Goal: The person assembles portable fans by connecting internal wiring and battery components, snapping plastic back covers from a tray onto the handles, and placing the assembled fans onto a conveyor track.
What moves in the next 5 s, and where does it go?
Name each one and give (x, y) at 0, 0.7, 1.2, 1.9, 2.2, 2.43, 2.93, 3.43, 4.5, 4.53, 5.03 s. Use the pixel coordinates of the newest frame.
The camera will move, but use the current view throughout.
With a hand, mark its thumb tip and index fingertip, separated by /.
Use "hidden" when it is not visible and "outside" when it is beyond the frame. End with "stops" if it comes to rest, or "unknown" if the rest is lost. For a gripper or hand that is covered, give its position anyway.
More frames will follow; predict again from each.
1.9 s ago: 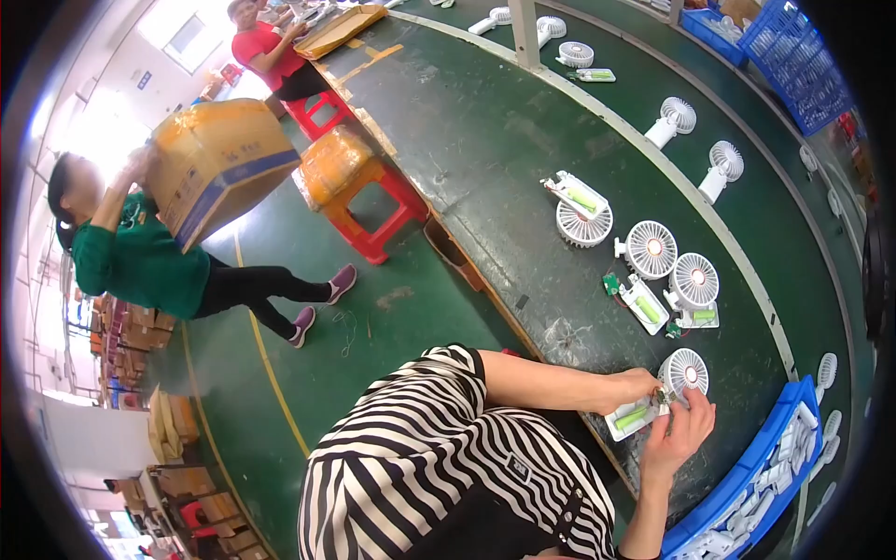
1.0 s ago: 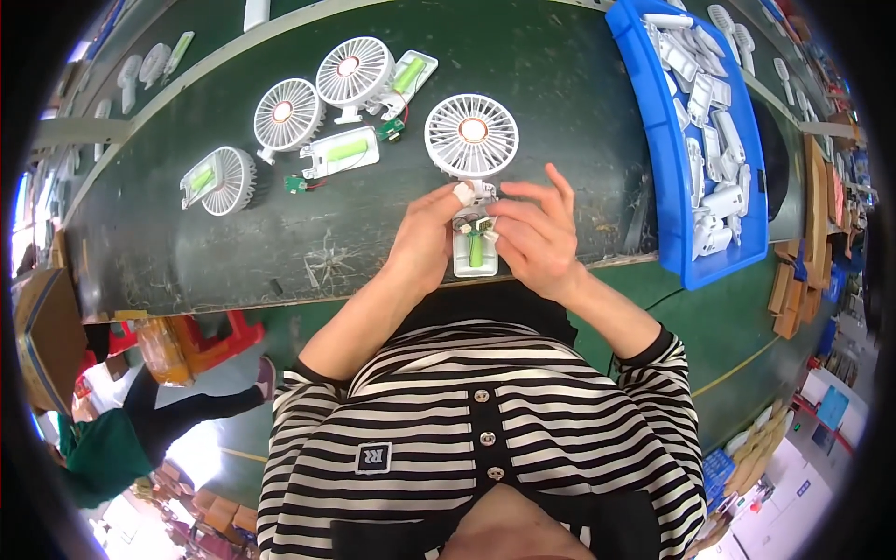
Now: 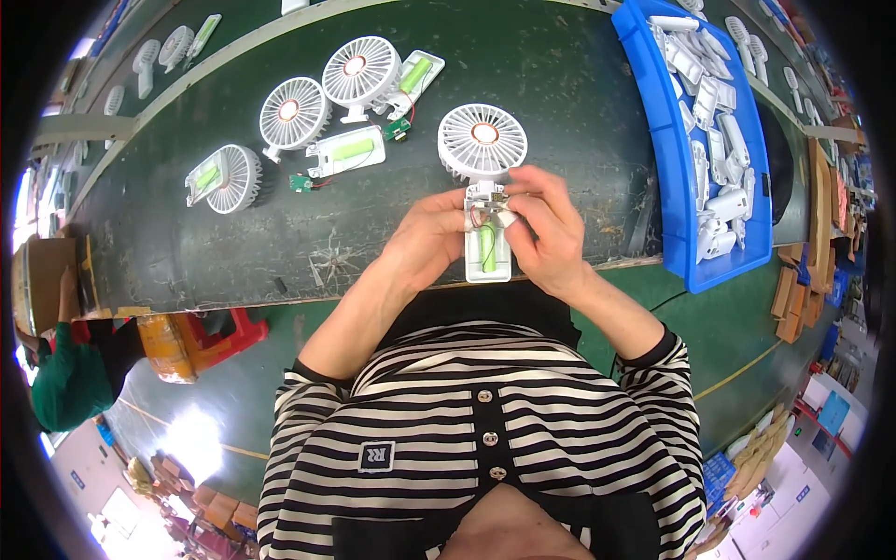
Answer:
white portable fan with green battery: (483, 176) (483, 182) (482, 182) (483, 184) (481, 182) (480, 184) (482, 185) (486, 183) (480, 182) (481, 181) (454, 174)
left hand: (477, 213)/(497, 198) (468, 188)/(492, 191) (467, 189)/(490, 193) (465, 195)/(487, 203) (465, 208)/(485, 208) (474, 218)/(487, 212) (478, 217)/(487, 217) (448, 202)/(479, 213) (461, 189)/(483, 202) (465, 192)/(485, 205) (466, 199)/(476, 196)
right hand: (514, 214)/(514, 203) (526, 213)/(518, 205) (522, 214)/(511, 206) (512, 234)/(511, 222) (506, 242)/(503, 226) (503, 247)/(499, 227) (507, 236)/(508, 228) (508, 228)/(512, 222) (504, 230)/(507, 223) (504, 230)/(506, 224) (522, 215)/(511, 180)

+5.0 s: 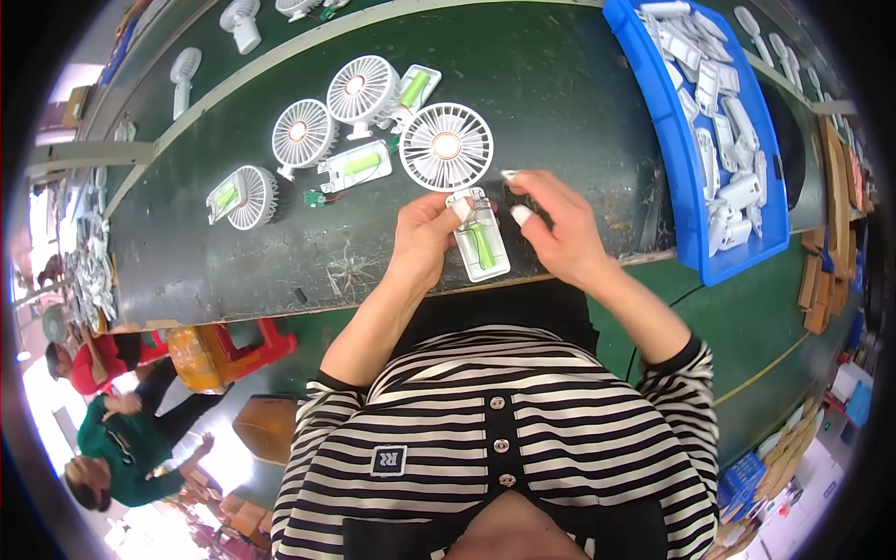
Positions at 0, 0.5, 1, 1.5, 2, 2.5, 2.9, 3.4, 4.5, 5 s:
white portable fan with green battery: (456, 176) (440, 170) (444, 162) (458, 184) (462, 189) (448, 207) (422, 210) (465, 204) (460, 196) (460, 190)
white plastic back cover: hidden hidden hidden hidden hidden hidden hidden (569, 133) (539, 183) (495, 251)
left hand: (469, 200)/(480, 197) (455, 201)/(461, 185) (459, 186)/(469, 175) (462, 220)/(470, 203) (466, 217)/(475, 213) (451, 239)/(464, 235) (433, 238)/(444, 238) (471, 233)/(482, 232) (468, 219)/(481, 219) (459, 204)/(481, 212)
right hand: (524, 212)/(509, 178) (506, 226)/(494, 178) (496, 235)/(478, 194) (507, 277)/(475, 260) (542, 282)/(519, 250) (718, 105)/(722, 108) (731, 94)/(733, 80) (591, 133)/(593, 95) (566, 213)/(561, 172) (506, 277)/(512, 227)

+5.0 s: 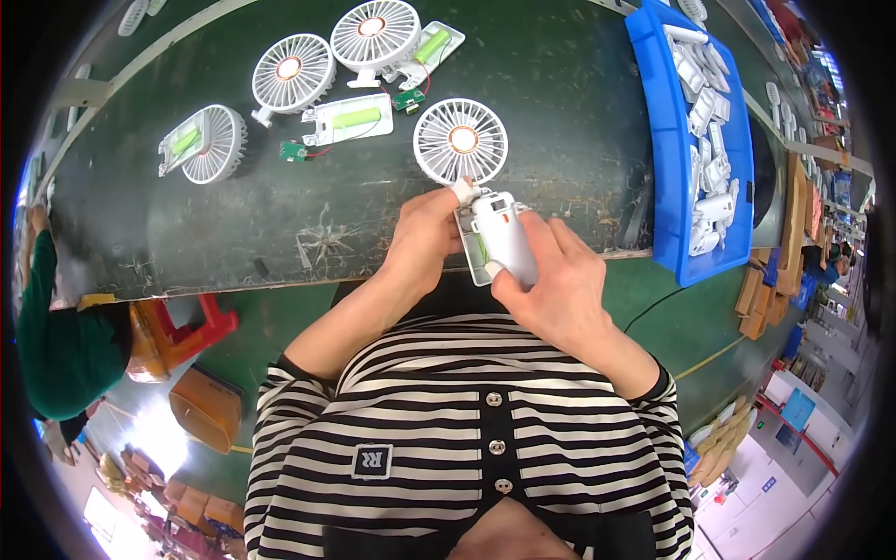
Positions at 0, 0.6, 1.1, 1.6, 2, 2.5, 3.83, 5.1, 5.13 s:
white portable fan with green battery: (465, 168) (470, 168) (470, 168) (469, 169) (466, 172) (466, 173) (368, 34) outside outside
white plastic back cover: (504, 238) (486, 231) (487, 229) (486, 235) (488, 237) (486, 239) (370, 118) outside outside
white portable fan with loose handle casing: (137, 15) (137, 15) (137, 15) (137, 15) (137, 15) (137, 15) (137, 15) outside outside
left hand: (465, 183)/(481, 194) (451, 170)/(481, 184) (453, 171)/(482, 187) (482, 190)/(488, 198) (480, 192)/(486, 195) (478, 194)/(486, 196) (382, 64)/(403, 55) outside outside
right hand: (512, 267)/(526, 216) (486, 258)/(502, 213) (486, 258)/(504, 213) (489, 260)/(505, 214) (489, 268)/(506, 257) (488, 256)/(480, 265) (486, 196)/(473, 169) outside outside

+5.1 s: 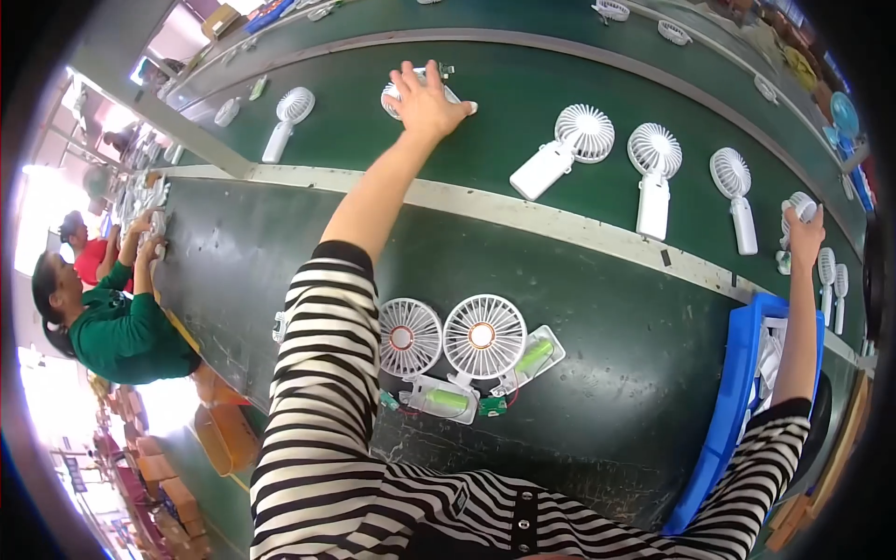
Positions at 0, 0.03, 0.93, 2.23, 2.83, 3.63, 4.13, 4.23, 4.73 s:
white portable fan with green battery: (797, 218) (803, 219) (552, 512) outside (524, 549) (551, 551) (565, 559) outside (551, 553)
white portable fan with loose handle casing: (413, 97) (422, 96) (279, 258) (259, 327) stops
left hand: (467, 110)/(430, 69) (464, 106)/(426, 66) (276, 268)/(262, 242) (535, 490)/(552, 479) (521, 500)/(534, 479) (529, 466)/(539, 467) (537, 492)/(544, 490) (537, 497)/(543, 495) (534, 496)/(537, 486)
right hand: (784, 208)/(815, 206) (792, 207)/(821, 206) (573, 452)/(621, 404) (656, 474)/(637, 439) (568, 477)/(595, 438) (547, 503)/(556, 501) (544, 512)/(543, 506) (544, 510)/(545, 503) (533, 517)/(533, 509)

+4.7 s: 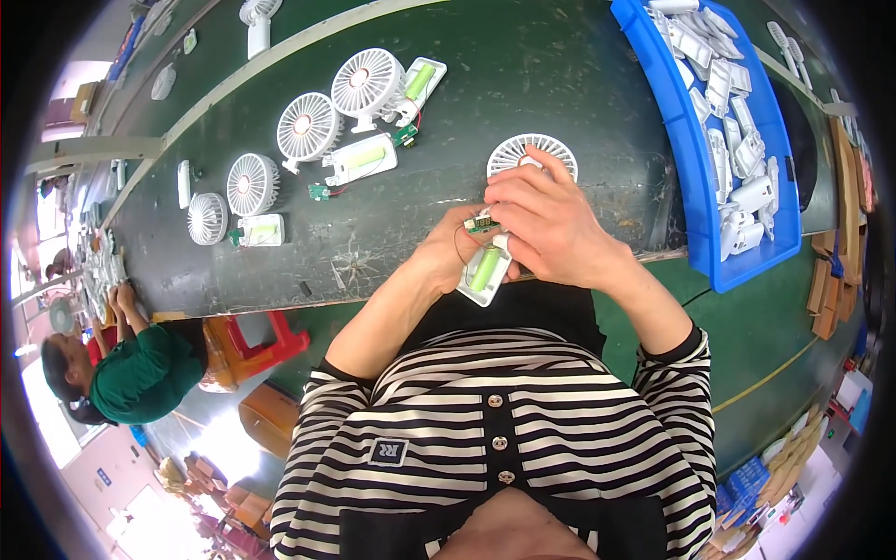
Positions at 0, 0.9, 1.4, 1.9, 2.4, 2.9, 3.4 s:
white portable fan with green battery: (515, 196) (488, 165) (492, 176) stops
left hand: (503, 217)/(511, 221) (484, 191)/(502, 187) (479, 187)/(501, 188) (480, 183)/(507, 180) (484, 187)/(506, 185) (481, 189)/(501, 189) (476, 191)/(502, 193)
right hand: (514, 240)/(504, 222) (516, 235)/(513, 227) (519, 222)/(516, 212) (534, 206)/(525, 197) (535, 209)/(524, 202) (529, 214)/(519, 205) (533, 223)/(521, 213)

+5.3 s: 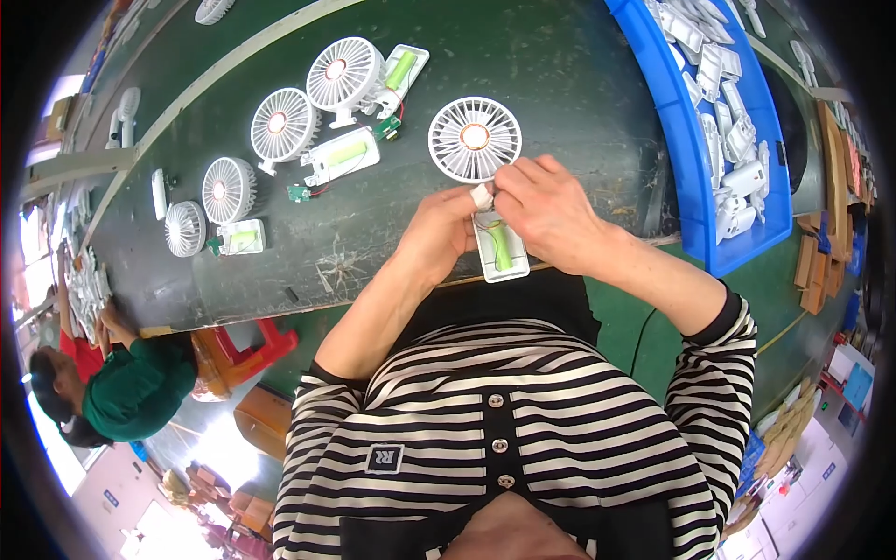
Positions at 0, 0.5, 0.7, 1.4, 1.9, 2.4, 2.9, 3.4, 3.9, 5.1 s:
white portable fan with green battery: (480, 171) (449, 150) (449, 148) (450, 148) (453, 166) (458, 166) (470, 164) stops
white plastic back cover: hidden hidden hidden hidden hidden (666, 99) (525, 192) (497, 233) (499, 224) (501, 226)
left hand: (480, 194)/(497, 189) (477, 180)/(483, 168) (475, 181)/(478, 164) (468, 182)/(477, 172) (465, 191)/(478, 188) (469, 187)/(483, 186) (486, 193)/(496, 186) (464, 167)/(490, 172) (457, 161)/(489, 170) (489, 180)/(502, 181)
right hand: (517, 216)/(516, 210) (492, 225)/(517, 152) (478, 210)/(510, 148) (498, 205)/(524, 138) (693, 61)/(707, 59) (682, 114)/(695, 69) (542, 225)/(558, 178) (513, 270)/(521, 220) (504, 255)/(518, 209) (505, 256)/(515, 207)

